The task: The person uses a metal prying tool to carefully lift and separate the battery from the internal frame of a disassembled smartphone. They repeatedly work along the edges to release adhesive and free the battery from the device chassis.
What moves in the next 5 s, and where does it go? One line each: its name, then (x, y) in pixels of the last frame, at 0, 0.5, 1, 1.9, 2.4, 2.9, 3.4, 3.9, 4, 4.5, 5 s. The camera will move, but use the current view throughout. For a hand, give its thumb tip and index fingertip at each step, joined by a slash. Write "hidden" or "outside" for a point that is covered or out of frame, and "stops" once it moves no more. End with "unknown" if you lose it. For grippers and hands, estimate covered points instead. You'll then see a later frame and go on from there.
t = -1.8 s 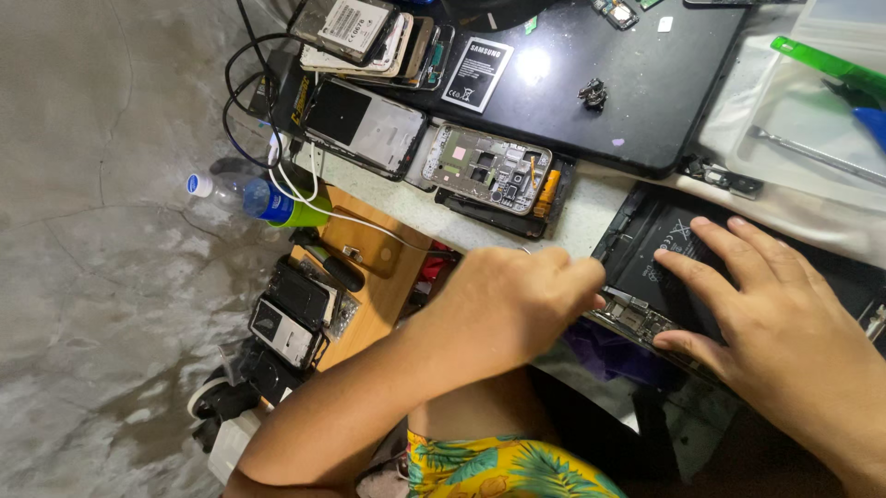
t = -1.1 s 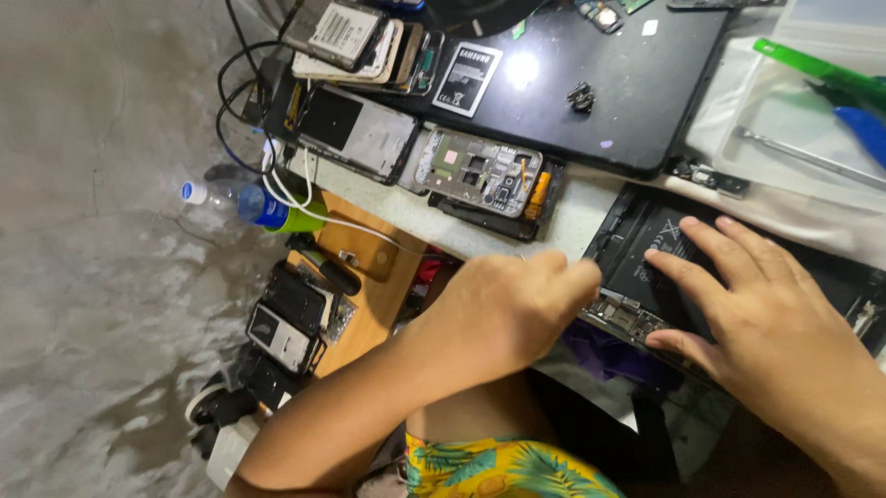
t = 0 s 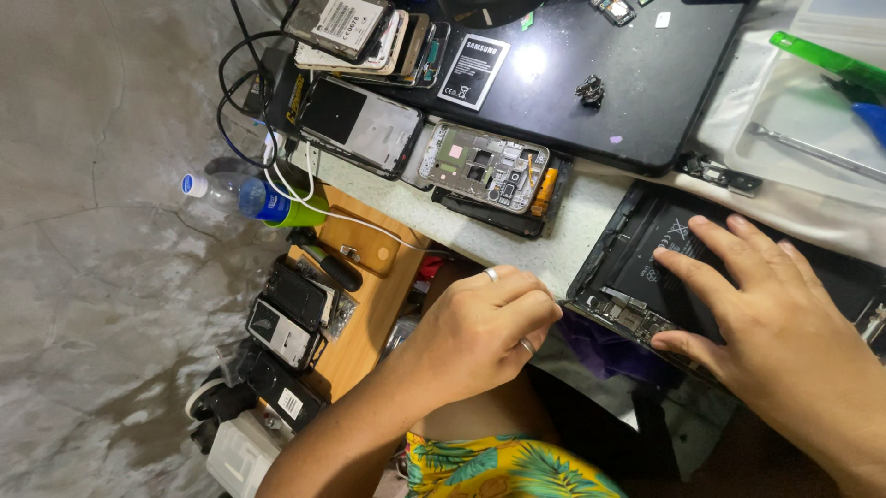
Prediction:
opened black tablet with battery: (734, 295) (734, 295) (757, 308) (748, 304) (750, 304) (750, 304) (750, 304) (739, 312) (737, 331) (733, 343) (735, 345)
thin metal prying tool: (562, 303) hidden hidden (565, 287) hidden hidden hidden (578, 274) (591, 269) (604, 244) (612, 236)
left hand: (537, 330)/(546, 320) (551, 333)/(558, 328) (552, 317)/(555, 305) (543, 317)/(537, 311) (592, 311)/(584, 318) (570, 305)/(573, 303) (566, 302)/(571, 302) (557, 305)/(565, 294) (569, 297)/(575, 296) (589, 263)/(593, 267) (600, 260)/(595, 263)
right hand: (657, 341)/(667, 248) (660, 342)/(670, 250) (684, 338)/(688, 252) (689, 326)/(691, 242) (851, 255)/(863, 227) (815, 244)/(818, 230) (672, 324)/(678, 250) (644, 357)/(649, 272) (646, 372)/(646, 285) (644, 386)/(647, 286) (642, 386)/(645, 287)

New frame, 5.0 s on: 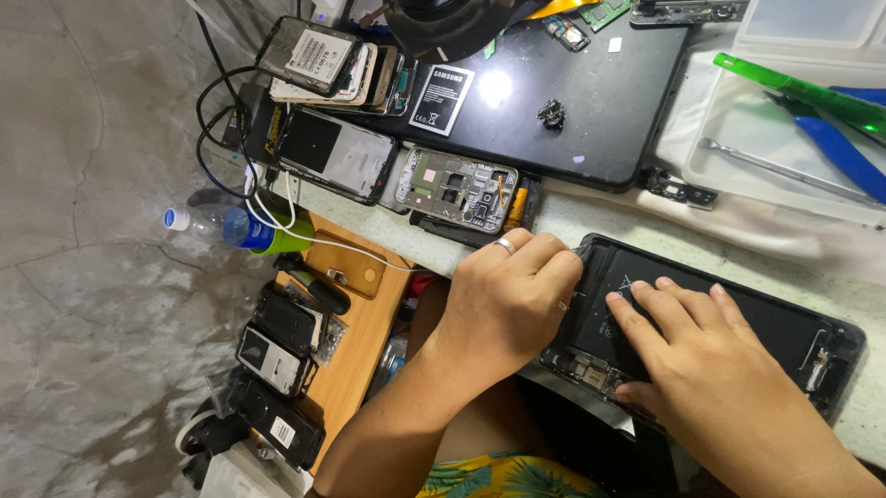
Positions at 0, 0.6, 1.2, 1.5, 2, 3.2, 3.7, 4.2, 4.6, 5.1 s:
thin metal prying tool: (576, 252) hidden hidden hidden hidden hidden (578, 229) (558, 280) (552, 273) (571, 251)
left hand: (566, 275)/(561, 279) (619, 237)/(623, 233) (603, 222)/(607, 218) (593, 231)/(607, 225) (629, 221)/(613, 201) (629, 221)/(617, 197) (594, 206)/(584, 200) (541, 281)/(526, 280) (557, 288)/(533, 264) (576, 268)/(558, 266)
right hand: (621, 394)/(616, 297) (621, 399)/(617, 301) (621, 400)/(621, 303) (624, 399)/(621, 303) (623, 396)/(620, 301) (621, 399)/(619, 303) (623, 396)/(624, 302) (686, 303)/(689, 253) (713, 289)/(704, 268) (705, 290)/(709, 276)

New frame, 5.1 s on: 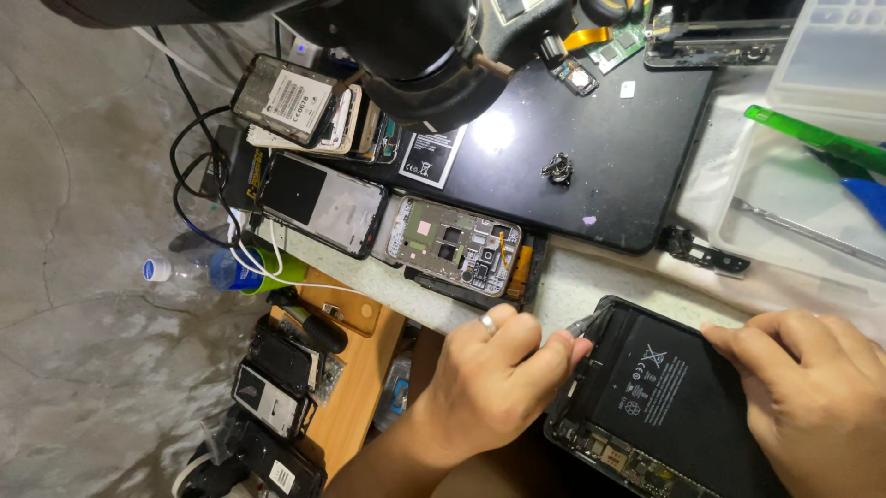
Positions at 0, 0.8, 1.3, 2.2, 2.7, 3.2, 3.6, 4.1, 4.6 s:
opened black tablet with battery: (709, 422) (709, 418) (712, 422) (706, 414) (706, 415) (709, 412) (704, 408) (705, 406) (736, 411)
thin metal prying tool: (576, 329) (576, 322) (562, 323) (552, 333) (558, 335) hidden hidden hidden hidden
left hand: (582, 347)/(562, 347) (577, 338)/(555, 337) (562, 331)/(534, 335) (559, 344)/(535, 350) (565, 345)/(537, 355) (624, 322)/(610, 320) (597, 305)/(598, 300) (619, 308)/(638, 290) (662, 297)/(674, 274)
right hand: (720, 348)/(725, 336) (726, 355)/(709, 331) (729, 355)/(716, 337) (724, 345)/(715, 334) (722, 352)/(706, 332) (723, 350)/(705, 331) (720, 349)/(704, 330) (724, 351)/(705, 333) (692, 369)/(695, 326)

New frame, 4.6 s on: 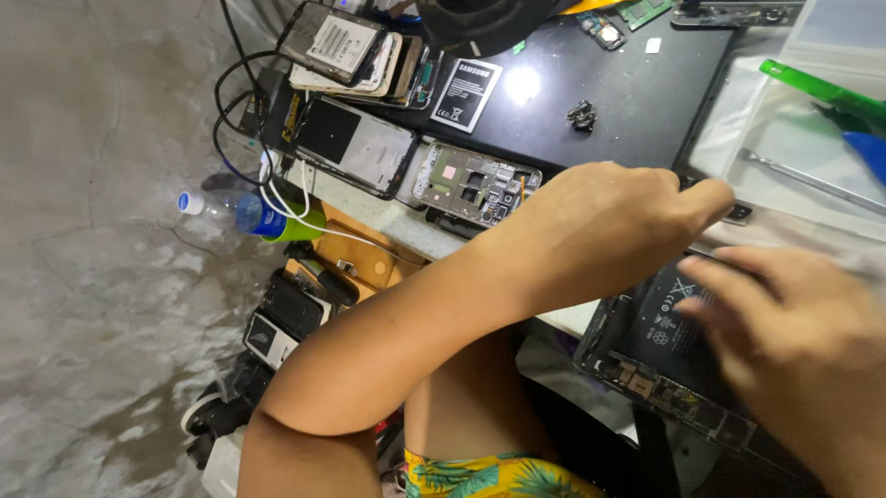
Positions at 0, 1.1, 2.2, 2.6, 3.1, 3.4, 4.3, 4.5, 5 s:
left hand: (676, 230)/(689, 206) (683, 236)/(698, 213) (672, 224)/(676, 194) (643, 236)/(674, 205) (594, 210)/(595, 203) (575, 291)/(585, 288) (569, 296)/(569, 299) (570, 296)/(574, 298) (573, 304)/(575, 305)
right hand: (698, 313)/(704, 269) (647, 333)/(659, 276) (646, 334)/(643, 273) (646, 335)/(641, 272) (649, 318)/(653, 261) (653, 251)/(654, 221) (642, 245)/(614, 197) stops

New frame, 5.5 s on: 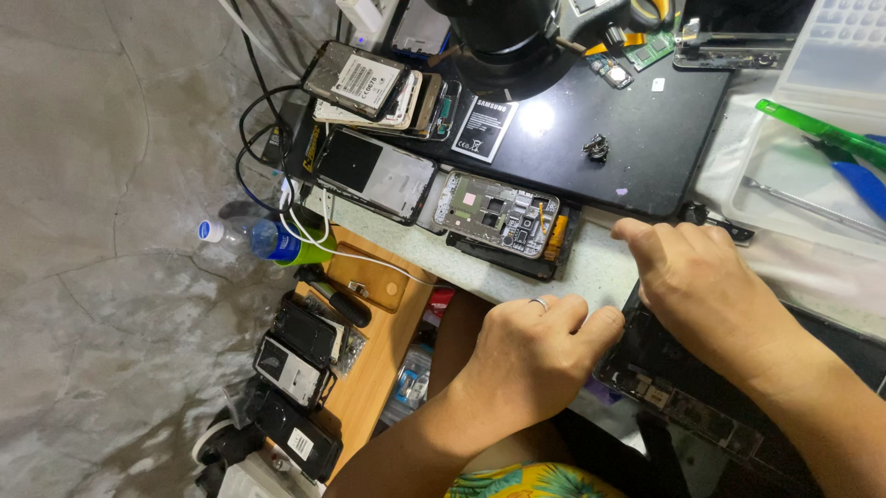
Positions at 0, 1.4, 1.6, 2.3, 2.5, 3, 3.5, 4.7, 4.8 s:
opened black tablet with battery: (755, 368) (764, 376) (770, 360) (776, 368) stops
thin metal prying tool: hidden (573, 318) (574, 328) (605, 335) hidden hidden hidden hidden hidden
left hand: (595, 333)/(594, 336) (561, 334)/(562, 315) (545, 355)/(566, 335) (583, 362)/(587, 361) (591, 364)/(596, 362) (644, 356)/(637, 351) (639, 361)/(660, 348) (638, 337)/(626, 322) (645, 347)/(658, 337)
right hand: (648, 277)/(629, 230) (622, 373)/(638, 283) (643, 358)/(665, 267) (643, 361)/(666, 272) (645, 362)/(668, 272) (657, 360)/(667, 274) (650, 360)/(667, 274) stops

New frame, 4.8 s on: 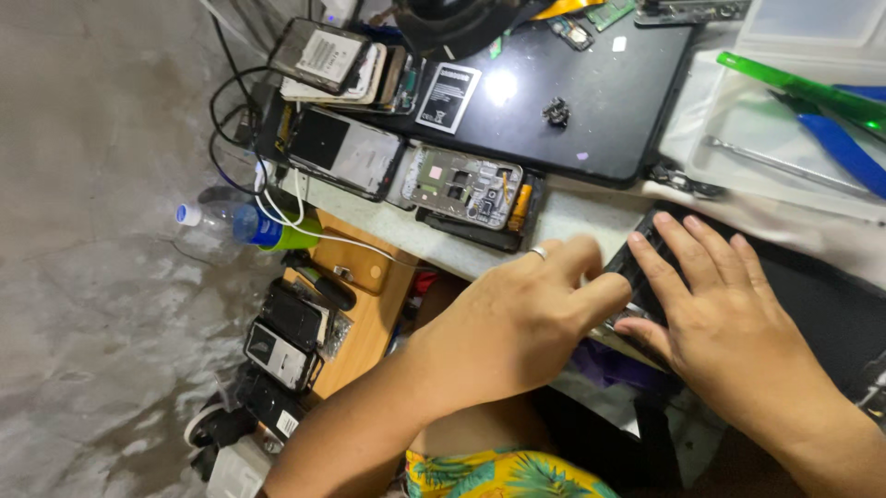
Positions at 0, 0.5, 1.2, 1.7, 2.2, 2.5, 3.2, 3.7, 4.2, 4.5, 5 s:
thin metal prying tool: hidden hidden hidden hidden hidden (565, 302) (532, 290) (579, 281) hidden hidden hidden
left hand: (604, 303)/(614, 292) (594, 300)/(609, 283) (585, 304)/(606, 288) (571, 287)/(575, 278) (561, 297)/(570, 285) (538, 325)/(554, 292) (521, 308)/(520, 291) (554, 303)/(570, 291) (563, 314)/(577, 299) (567, 311)/(570, 304) (578, 327)/(587, 318)
right hand: (624, 325)/(643, 235) (630, 316)/(633, 264) (610, 307)/(615, 288) (604, 309)/(605, 288) (603, 313)/(601, 301) (630, 245)/(642, 237) (660, 124)/(681, 129) (642, 322)/(655, 265) stops

